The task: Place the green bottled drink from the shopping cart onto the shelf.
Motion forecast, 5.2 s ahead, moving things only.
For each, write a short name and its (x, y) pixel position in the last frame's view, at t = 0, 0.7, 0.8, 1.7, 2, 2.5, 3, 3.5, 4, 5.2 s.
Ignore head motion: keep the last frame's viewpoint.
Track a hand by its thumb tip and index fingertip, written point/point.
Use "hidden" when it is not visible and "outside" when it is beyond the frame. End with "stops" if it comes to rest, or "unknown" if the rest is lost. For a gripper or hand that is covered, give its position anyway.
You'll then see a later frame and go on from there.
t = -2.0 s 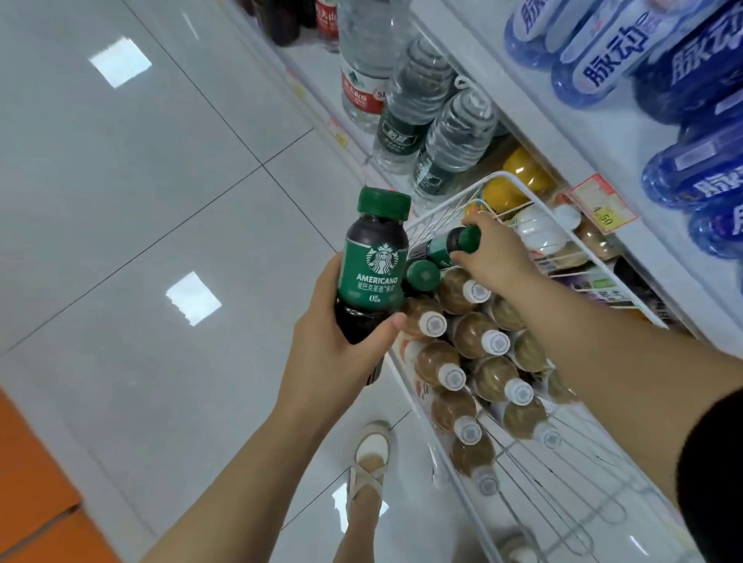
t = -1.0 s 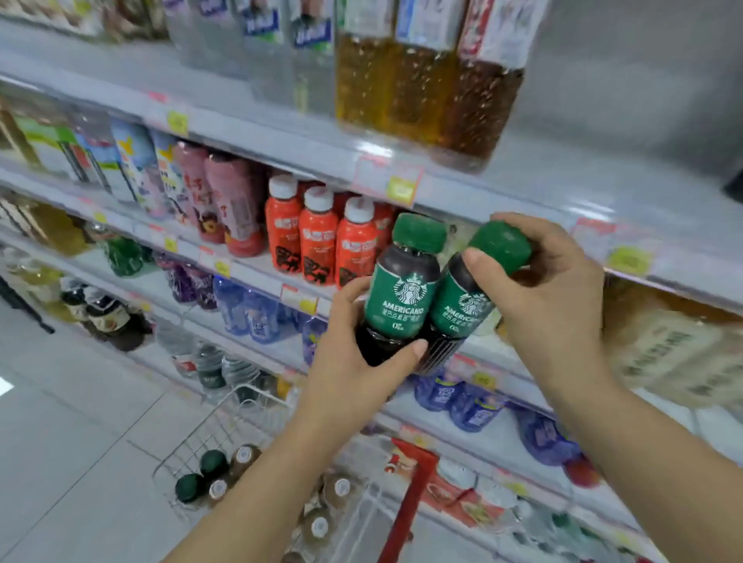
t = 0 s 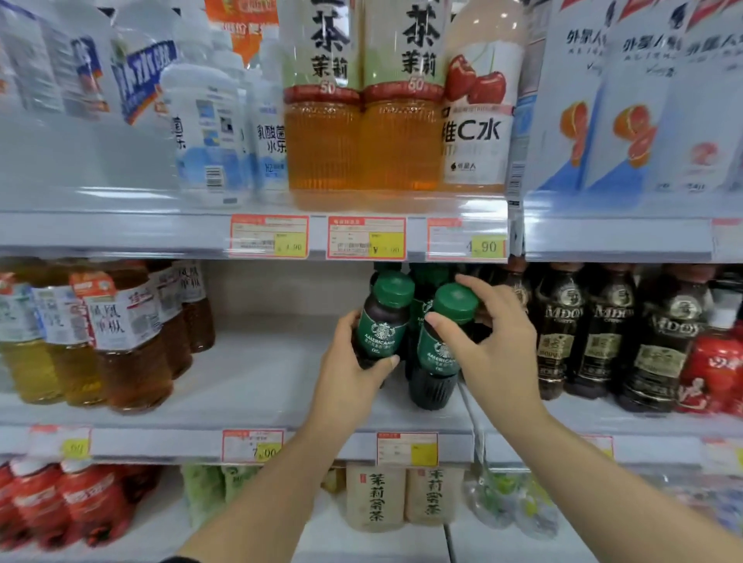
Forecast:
green-capped Starbucks Americano bottle: (382, 325) (383, 331) (385, 327) hidden hidden hidden hidden hidden hidden (371, 292)
green-capped Starbucks Americano bottle: outside outside outside outside outside outside outside outside outside (217, 423)
green-capped Starbucks Americano bottle: outside outside outside outside outside outside outside outside outside (316, 377)
left hand: (396, 357)/(374, 309) (390, 365)/(372, 317) (390, 362)/(377, 317) outside outside outside outside outside outside (246, 470)/(207, 399)
right hand: (428, 313)/(451, 277) (416, 385)/(441, 331) (418, 385)/(441, 333) outside outside outside outside outside outside (289, 348)/(331, 331)

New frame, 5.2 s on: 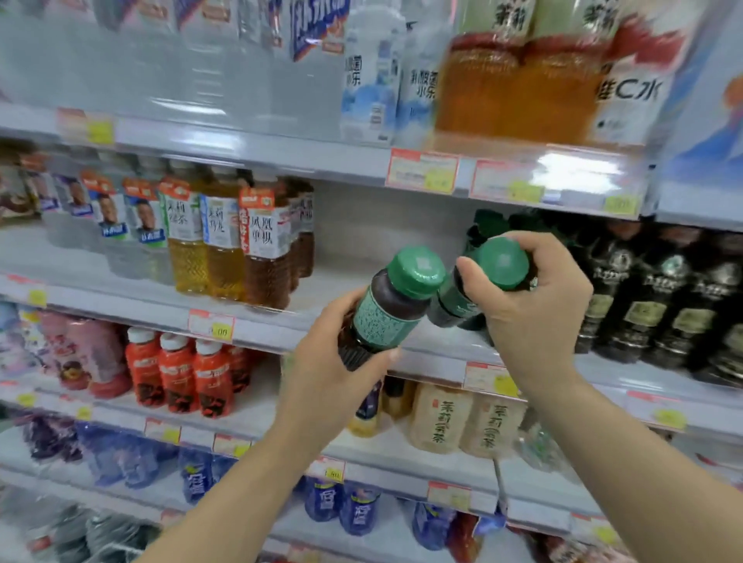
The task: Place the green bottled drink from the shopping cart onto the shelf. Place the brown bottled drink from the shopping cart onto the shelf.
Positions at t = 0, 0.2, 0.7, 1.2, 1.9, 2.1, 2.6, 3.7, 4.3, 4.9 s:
green-capped Starbucks Americano bottle: (389, 308) (406, 294) (429, 299) (464, 299) (604, 296) (573, 304) (569, 301) stops
left hand: (394, 352)/(382, 288) (410, 339)/(397, 278) (432, 335)/(425, 277) (473, 338)/(459, 285) (525, 332)/(520, 254) (520, 339)/(510, 254) (483, 347)/(479, 283) outside outside outside
right hand: (464, 254)/(492, 248) (472, 248)/(499, 241) (468, 249)/(511, 232) (513, 320)/(526, 278) (575, 302)/(616, 268) (554, 300)/(578, 270) (554, 355)/(565, 327) outside outside outside

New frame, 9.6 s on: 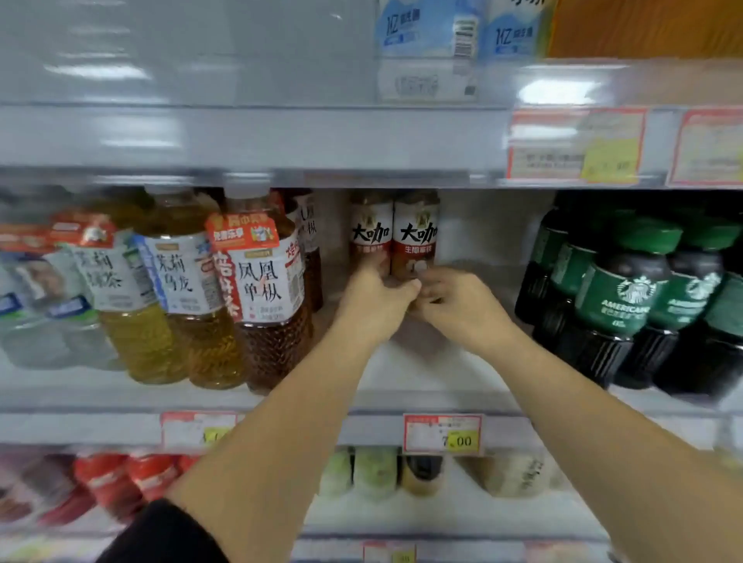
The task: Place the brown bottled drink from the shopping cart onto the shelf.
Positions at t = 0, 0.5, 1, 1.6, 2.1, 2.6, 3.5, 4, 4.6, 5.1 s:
brown coconut latte bottle with white cap: hidden hidden outside outside outside outside (546, 364) (469, 308) (452, 289) (420, 257)
brown coconut latte bottle with white cap: hidden hidden outside outside outside outside (429, 346) (394, 304) (381, 287) (367, 255)
left hand: (419, 281)/(403, 256) outside outside outside outside outside (465, 303)/(424, 266) (417, 205)/(389, 190) (402, 330)/(344, 272) (376, 282)/(338, 246)
right hand: (408, 301)/(405, 295) outside outside outside outside outside/(287, 560) (554, 330)/(571, 268) (468, 227)/(476, 193) (428, 352)/(463, 289) (408, 294)/(432, 265)

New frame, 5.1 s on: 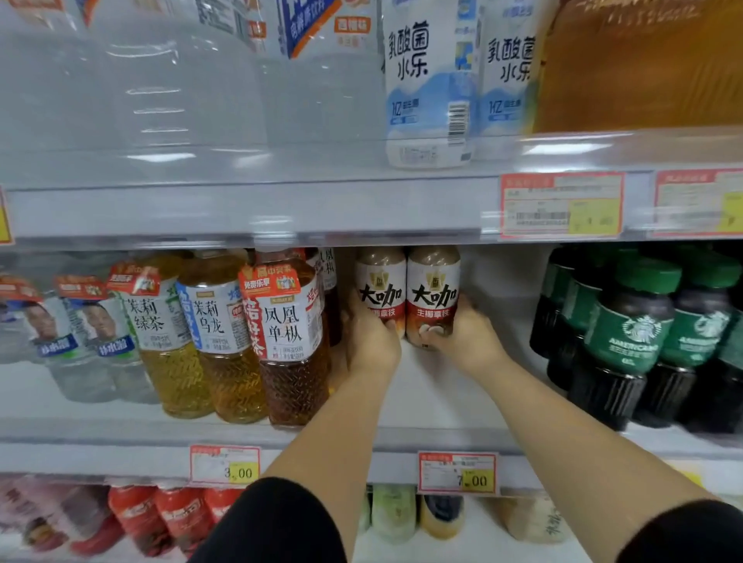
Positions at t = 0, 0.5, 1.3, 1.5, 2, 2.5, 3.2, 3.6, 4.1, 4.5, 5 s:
brown coconut latte bottle with white cap: (381, 293) (379, 291) (383, 277) (383, 277) (383, 277) (383, 277) (383, 277) (383, 277) (383, 277) hidden hidden
brown coconut latte bottle with white cap: outside outside outside outside outside outside outside outside (515, 393) (477, 349) (460, 340)
brown coconut latte bottle with white cap: outside outside outside outside outside outside outside outside (433, 438) (400, 353) (397, 333)
left hand: (390, 318)/(353, 284) (392, 310)/(350, 278) outside/(290, 526) outside outside outside outside outside (454, 442)/(429, 385) (413, 298)/(393, 259) (414, 283)/(377, 245)
right hand: (422, 329)/(445, 300) (421, 321)/(440, 296) outside/(312, 551) outside outside outside outside outside/(372, 561) (552, 384)/(563, 333) (501, 279)/(533, 246) (441, 318)/(476, 262)

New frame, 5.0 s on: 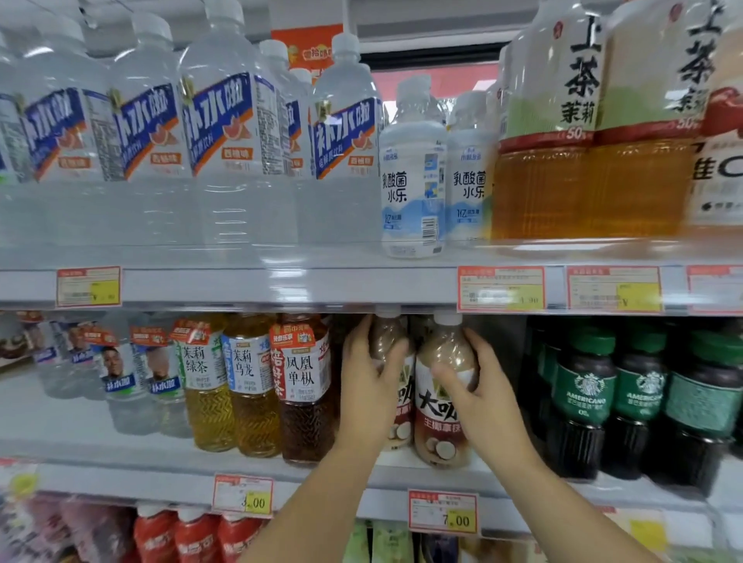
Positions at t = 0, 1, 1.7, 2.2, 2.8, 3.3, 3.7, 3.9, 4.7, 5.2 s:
brown coconut latte bottle with white cap: (445, 389) (435, 362) (440, 353) stops
brown coconut latte bottle with white cap: (390, 381) (385, 360) (391, 339) stops
brown coconut latte bottle with white cap: hidden hidden hidden outside outside outside outside outside (465, 537) (457, 432)
brown coconut latte bottle with white cap: outside outside outside outside outside outside outside outside (384, 470) (393, 422)
left hand: (404, 340)/(377, 308) (390, 384)/(355, 339) outside outside outside outside outside outside (428, 455)/(396, 431) (422, 384)/(396, 371)
right hand: (425, 369)/(456, 324) (429, 391)/(446, 373) outside outside outside outside outside outside (487, 466)/(499, 446) (468, 385)/(470, 353)

